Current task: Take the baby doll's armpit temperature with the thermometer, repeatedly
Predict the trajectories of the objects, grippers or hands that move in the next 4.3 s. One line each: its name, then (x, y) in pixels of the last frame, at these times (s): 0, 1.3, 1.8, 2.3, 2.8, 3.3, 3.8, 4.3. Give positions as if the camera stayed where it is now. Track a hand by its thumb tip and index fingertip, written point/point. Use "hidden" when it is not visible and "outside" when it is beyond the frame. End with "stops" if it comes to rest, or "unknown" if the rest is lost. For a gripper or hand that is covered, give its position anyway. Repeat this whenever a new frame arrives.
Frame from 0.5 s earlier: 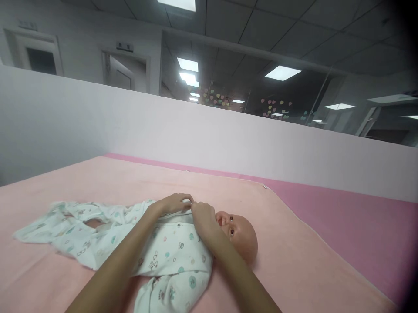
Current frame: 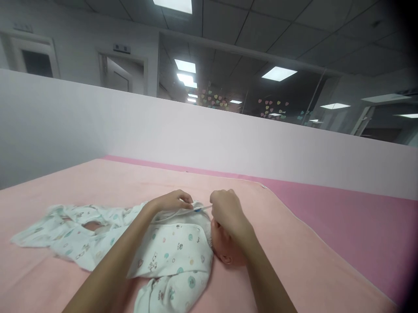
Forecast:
glass thermometer with blue end: (203, 208) (198, 172) (201, 204) (185, 219) (184, 225) (188, 227) stops
left hand: (193, 208)/(191, 210) (177, 166)/(184, 165) (178, 206)/(181, 196) (169, 218)/(172, 206) (165, 221)/(169, 213) (169, 223)/(175, 216) (168, 226)/(175, 217) (169, 226)/(176, 219)
right hand: (219, 205)/(214, 207) (233, 173)/(227, 167) (228, 202)/(221, 197) (210, 230)/(202, 225) (211, 238)/(205, 232) (214, 241)/(208, 235) stops

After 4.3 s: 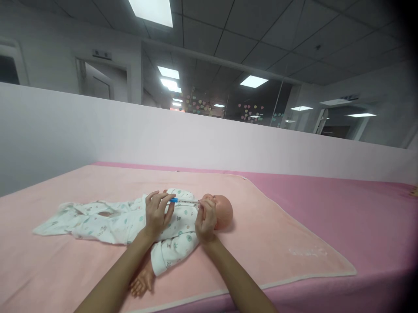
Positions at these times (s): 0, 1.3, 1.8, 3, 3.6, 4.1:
glass thermometer with blue end: (185, 202) (185, 202) (184, 202) (244, 188) (246, 231) (247, 230)
left hand: (170, 202)/(175, 196) (175, 203)/(175, 199) (175, 203)/(175, 199) (179, 202)/(180, 192) (182, 207)/(185, 207) (191, 201)/(193, 204)
right hand: (202, 208)/(199, 203) (203, 207)/(200, 202) (202, 206)/(201, 201) (255, 207)/(253, 204) (258, 240)/(252, 242) (195, 209)/(189, 206)

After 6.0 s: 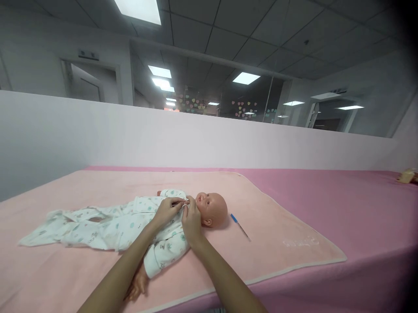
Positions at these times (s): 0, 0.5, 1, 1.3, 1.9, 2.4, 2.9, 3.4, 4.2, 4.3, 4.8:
right hand: (188, 206)/(186, 196) (188, 206)/(185, 197) (187, 205)/(183, 201) (187, 205)/(183, 201) (187, 206)/(183, 201) (187, 207)/(183, 201) (186, 207)/(180, 204) stops

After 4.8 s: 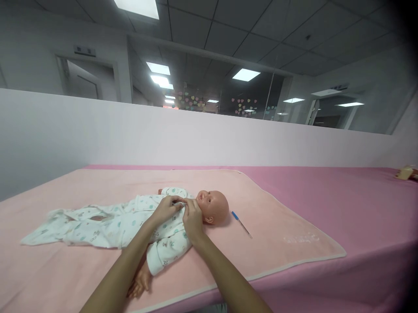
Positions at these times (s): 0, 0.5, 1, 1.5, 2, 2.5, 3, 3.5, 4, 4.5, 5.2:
left hand: (181, 205)/(187, 203) (181, 204)/(187, 202) (181, 204)/(186, 204) (182, 207)/(185, 206) (182, 208)/(186, 203) (177, 203)/(180, 201) (168, 205)/(173, 203) stops
right hand: (188, 205)/(180, 201) (188, 206)/(181, 201) (189, 204)/(185, 198) (189, 204)/(183, 201) (190, 204)/(184, 199) (188, 206)/(186, 195) (176, 207)/(172, 203) (172, 207)/(172, 207) (172, 208)/(170, 209) (170, 208)/(170, 207) (171, 206)/(172, 206)

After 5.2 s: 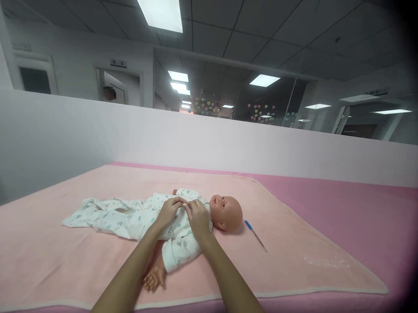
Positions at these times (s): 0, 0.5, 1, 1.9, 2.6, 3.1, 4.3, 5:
left hand: (183, 203)/(188, 203) (181, 207)/(186, 206) (181, 207)/(183, 208) (184, 207)/(184, 209) (154, 191)/(164, 201) (164, 205)/(167, 212) (169, 203)/(172, 205) (172, 209)/(175, 204)
right hand: (186, 206)/(187, 205) (188, 206)/(186, 207) (189, 206)/(186, 208) (191, 206)/(188, 207) (177, 214)/(175, 214) (167, 211)/(169, 209) (172, 207)/(171, 207) (173, 206)/(173, 206)

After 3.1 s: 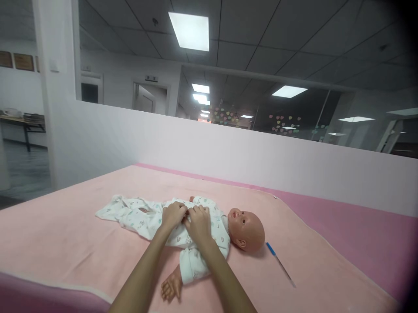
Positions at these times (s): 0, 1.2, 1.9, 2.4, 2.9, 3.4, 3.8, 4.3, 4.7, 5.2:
glass thermometer with blue end: (280, 263) (280, 263) (280, 263) (280, 263) (280, 263) (280, 263) (280, 263) (280, 263) (280, 263) (305, 256)
left hand: (184, 209)/(186, 216) (189, 208)/(192, 210) (192, 214)/(194, 210) (189, 215)/(191, 213) (189, 215)/(191, 214) (190, 215)/(190, 216) (189, 205)/(187, 209) (175, 203)/(179, 201) (202, 207)/(205, 207) (203, 208)/(206, 208)
right hand: (186, 216)/(188, 214) (191, 213)/(191, 212) (192, 211)/(193, 212) (193, 213)/(192, 214) (195, 212)/(193, 213) (194, 212)/(192, 213) (196, 213)/(192, 212) (236, 204)/(238, 194) (289, 263)/(295, 260) (318, 264)/(311, 267)

